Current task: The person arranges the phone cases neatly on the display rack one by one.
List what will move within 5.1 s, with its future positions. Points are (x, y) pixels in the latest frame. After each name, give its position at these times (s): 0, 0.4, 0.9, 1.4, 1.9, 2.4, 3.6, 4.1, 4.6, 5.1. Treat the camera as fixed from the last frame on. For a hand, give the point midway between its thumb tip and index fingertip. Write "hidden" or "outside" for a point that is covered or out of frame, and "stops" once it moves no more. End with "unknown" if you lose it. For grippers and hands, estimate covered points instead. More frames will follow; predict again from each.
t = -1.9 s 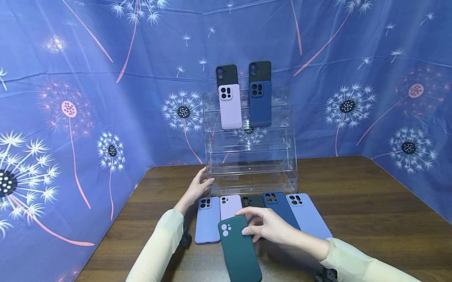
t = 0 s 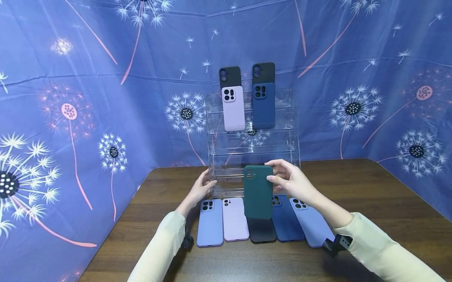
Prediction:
dark green phone case: (258, 192) (262, 179) (266, 158) (267, 140) (266, 125) (268, 122) (267, 129) stops
right hand: (271, 172) (275, 158) (280, 137) (284, 119) (283, 105) (284, 104) (282, 118) (282, 120) (286, 125) (293, 139)

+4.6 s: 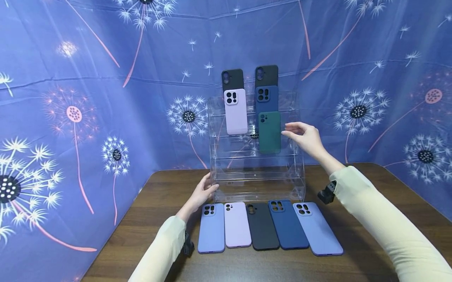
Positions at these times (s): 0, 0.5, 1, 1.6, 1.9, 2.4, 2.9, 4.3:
right hand: (290, 128) (297, 142) (307, 167) (317, 192) (318, 200) (319, 208) (320, 214) (320, 210)

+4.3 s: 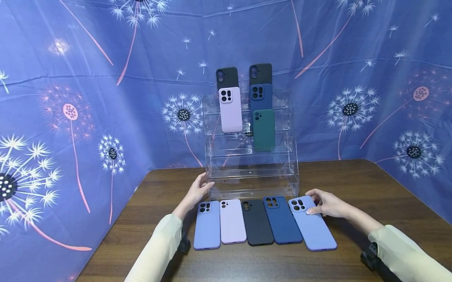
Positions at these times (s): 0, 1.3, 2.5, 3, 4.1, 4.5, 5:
light blue phone case: (312, 222) (314, 213) (307, 195) (290, 181) (260, 151) (250, 140) (241, 130)
right hand: (312, 205) (320, 190) (319, 174) (305, 162) (275, 130) (265, 120) (255, 111)

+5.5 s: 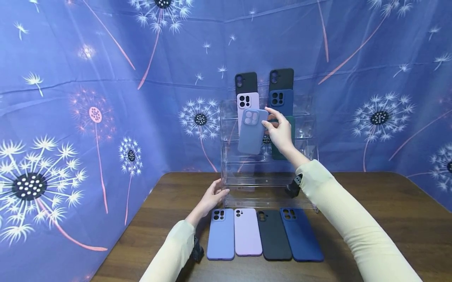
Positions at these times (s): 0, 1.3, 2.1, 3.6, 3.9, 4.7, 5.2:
right hand: (269, 113) (264, 127) (275, 136) (321, 170) (322, 174) (319, 178) (320, 177)

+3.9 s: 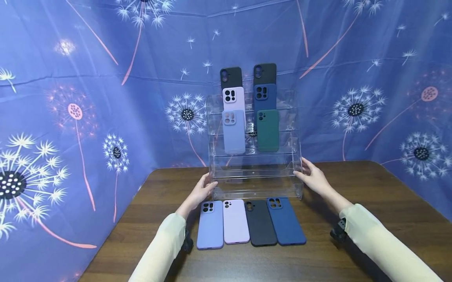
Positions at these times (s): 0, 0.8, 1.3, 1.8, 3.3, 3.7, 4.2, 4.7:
light blue phone case: (210, 225) (210, 225) (210, 225) (210, 225) (209, 224) (206, 212) (212, 196) (220, 176)
left hand: (218, 178) (218, 178) (214, 186) (211, 205) (210, 205) (205, 193) (207, 178) (214, 158)

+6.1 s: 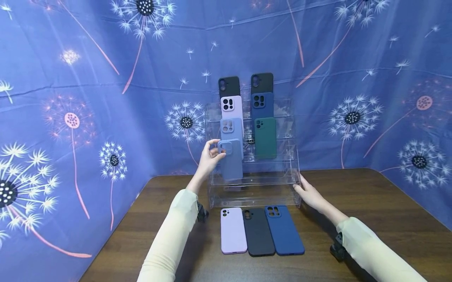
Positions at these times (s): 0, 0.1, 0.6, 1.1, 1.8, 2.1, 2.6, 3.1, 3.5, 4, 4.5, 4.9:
left hand: (226, 146) (226, 147) (225, 147) (223, 151) (226, 158) (225, 161) (225, 177) (230, 200) (231, 211) (228, 219) (229, 216) (229, 222)

